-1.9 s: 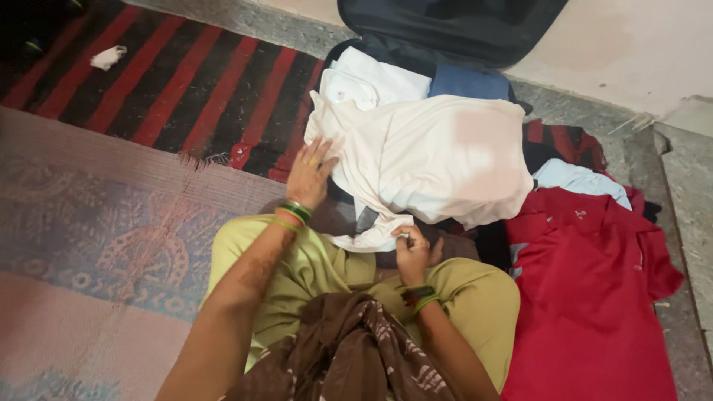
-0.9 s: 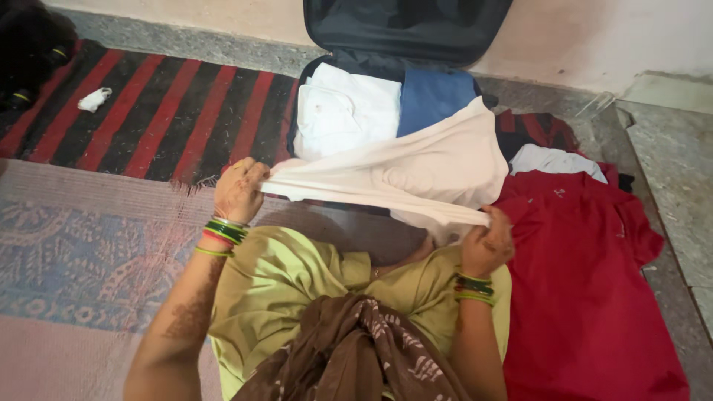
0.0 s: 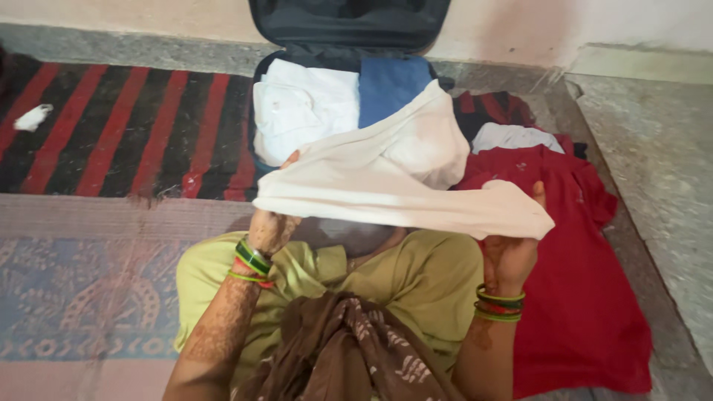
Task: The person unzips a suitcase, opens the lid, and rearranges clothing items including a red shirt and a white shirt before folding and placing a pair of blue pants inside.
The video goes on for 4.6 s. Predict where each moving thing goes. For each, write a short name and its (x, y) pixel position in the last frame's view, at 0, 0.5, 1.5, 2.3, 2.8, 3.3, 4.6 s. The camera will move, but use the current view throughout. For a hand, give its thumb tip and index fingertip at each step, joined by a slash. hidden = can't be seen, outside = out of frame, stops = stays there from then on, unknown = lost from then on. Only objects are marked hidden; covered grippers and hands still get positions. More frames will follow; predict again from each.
white printed T-shirt: (390, 178) (365, 226) (355, 235) (624, 304) (671, 371) (531, 245) (536, 239)
left hand: (278, 179)/(296, 156) (311, 229)/(305, 188) (206, 191)/(224, 162) (479, 283)/(516, 220) (498, 285)/(514, 279) (475, 144)/(468, 133) (311, 146)/(308, 130)
right hand: (531, 217)/(529, 188) (581, 244)/(585, 209) (571, 228)/(557, 209) outside outside (642, 166)/(683, 154) (487, 236)/(500, 218)

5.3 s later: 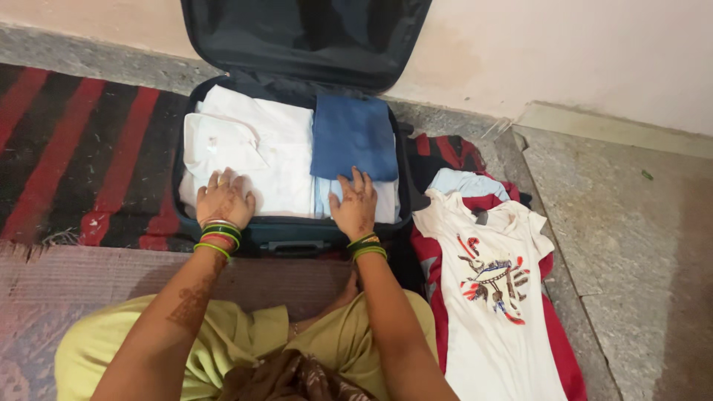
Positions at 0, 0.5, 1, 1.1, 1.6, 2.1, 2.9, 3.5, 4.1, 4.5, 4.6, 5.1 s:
blue drawstring pants: (353, 137) (353, 137) (359, 134) (358, 133) (356, 137) (352, 136) (271, 161) (266, 183) (241, 211) (248, 221) (252, 221) (305, 196)
left hand: (251, 195)/(240, 177) (251, 194)/(240, 175) (254, 193)/(242, 176) (253, 193)/(242, 175) (251, 193)/(239, 175) (250, 192)/(238, 172) (235, 173)/(224, 157) (209, 200)/(211, 162) (218, 263)/(205, 250) (227, 263)/(186, 239) (227, 263)/(187, 237) (228, 260)/(189, 232)
right hand: (330, 196)/(339, 175) (379, 174)/(393, 174) (381, 166)/(381, 159) (380, 163)/(375, 157) (372, 165)/(374, 161) (368, 170)/(356, 170) (319, 214)/(297, 194) (279, 210)/(282, 175) (243, 257)/(239, 220) (279, 226)/(271, 195) (303, 205)/(297, 185) (383, 173)/(378, 170)

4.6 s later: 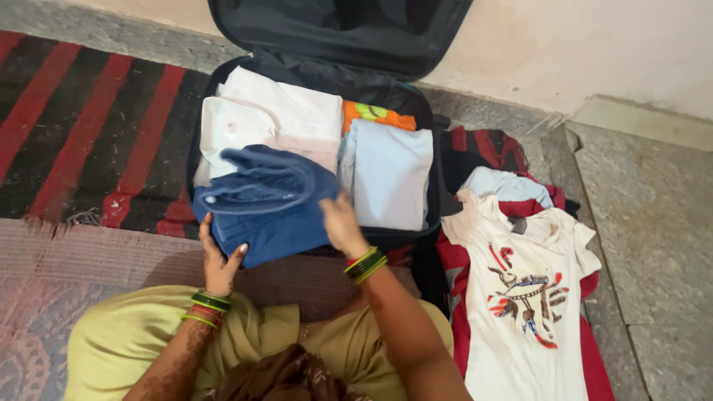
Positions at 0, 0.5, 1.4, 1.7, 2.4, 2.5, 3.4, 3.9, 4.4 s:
blue drawstring pants: (271, 206) (326, 184) (376, 192) (368, 193) (371, 192) (370, 191) (306, 201) (303, 199) (297, 197)
left hand: (246, 246)/(208, 216) (246, 242)/(211, 212) (295, 224)/(273, 198) (300, 223)/(278, 203) (303, 210)/(294, 193) (303, 209)/(294, 193) (121, 220)/(119, 204) (166, 226)/(170, 219) (184, 228)/(180, 217)
right hand: (324, 194)/(319, 172) (411, 165)/(406, 161) (483, 180)/(482, 178) (434, 170)/(466, 152) (387, 182)/(410, 162) (387, 181)/(410, 162) (381, 182)/(404, 162) (381, 180)/(404, 160) (322, 198)/(322, 189)

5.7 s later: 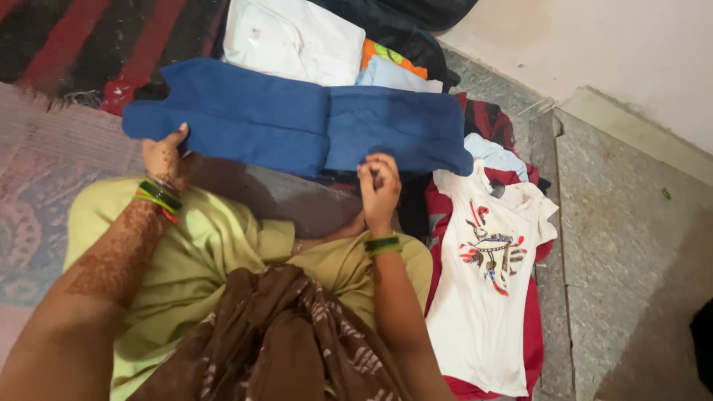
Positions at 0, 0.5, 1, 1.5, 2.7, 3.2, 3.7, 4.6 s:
blue drawstring pants: (312, 125) (309, 125) (313, 123) (295, 131) (286, 133) (289, 134) (295, 132) (301, 139)
left hand: (184, 126)/(173, 123) (195, 138)/(185, 128) (193, 142)/(180, 122) (101, 135)/(110, 123) (219, 170)/(211, 136) (226, 183)/(232, 162) (226, 194)/(229, 176) (181, 151)/(177, 149)
right hand: (362, 166)/(364, 169) (335, 188)/(344, 192) (341, 190)/(360, 164) (354, 178)/(374, 157) (371, 167)/(391, 137) (365, 167)/(386, 138) (382, 159)/(397, 131) (409, 166)/(418, 164)

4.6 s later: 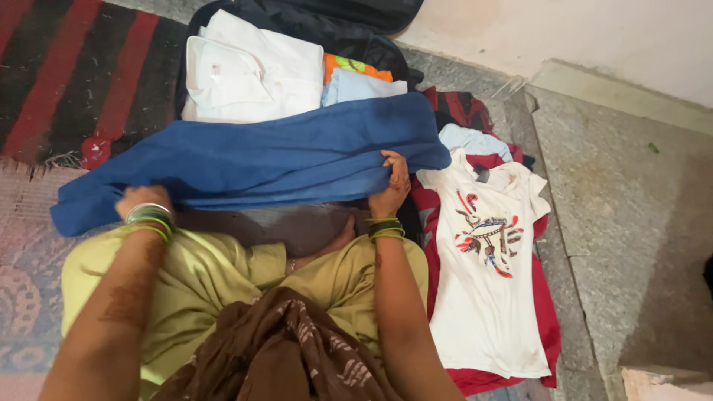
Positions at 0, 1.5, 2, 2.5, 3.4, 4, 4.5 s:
blue drawstring pants: (273, 162) (263, 189) (263, 192) (268, 192) (268, 192) (282, 190) (284, 194)
left hand: (160, 196)/(156, 195) (57, 293)/(47, 273) (37, 296)/(28, 277) (175, 215)/(151, 179) (214, 168)/(204, 139) (231, 151)/(230, 143) (270, 239)/(277, 229)
right hand: (378, 168)/(386, 165) (417, 175)/(431, 167) (425, 184)/(445, 180) (393, 162)/(423, 150) (384, 163)/(413, 149) (381, 160)/(410, 145) (359, 163)/(356, 127)

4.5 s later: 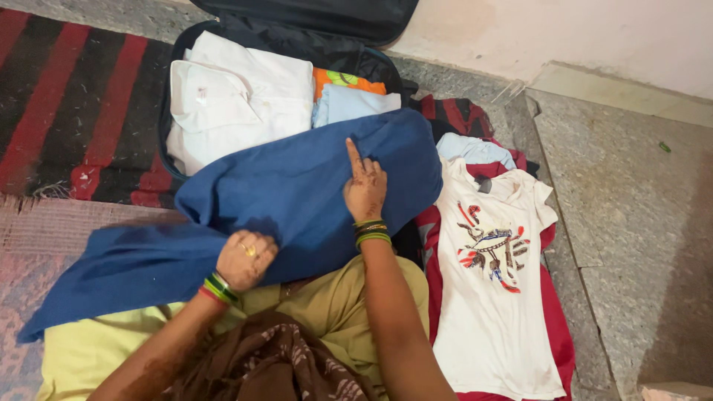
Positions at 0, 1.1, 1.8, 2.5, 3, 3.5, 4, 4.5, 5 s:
blue drawstring pants: (278, 212) (269, 215) (273, 243) (292, 243) (312, 238) (307, 255) (307, 258) (306, 268) (284, 279)
left hand: (266, 257)/(274, 246) (71, 269)/(66, 263) outside/(168, 392) (231, 312)/(230, 275) (203, 273)/(204, 252) (191, 322)/(185, 302) (312, 208)/(330, 166) (298, 224)/(295, 202) (261, 254)/(261, 244)
right hand: (357, 175)/(352, 139) (410, 165)/(424, 165) (454, 182)/(472, 183) (423, 187)/(444, 179) (405, 159)/(427, 144) (436, 167)/(459, 152) (378, 172)/(407, 150) (389, 165)/(417, 143) (376, 196)/(412, 159)

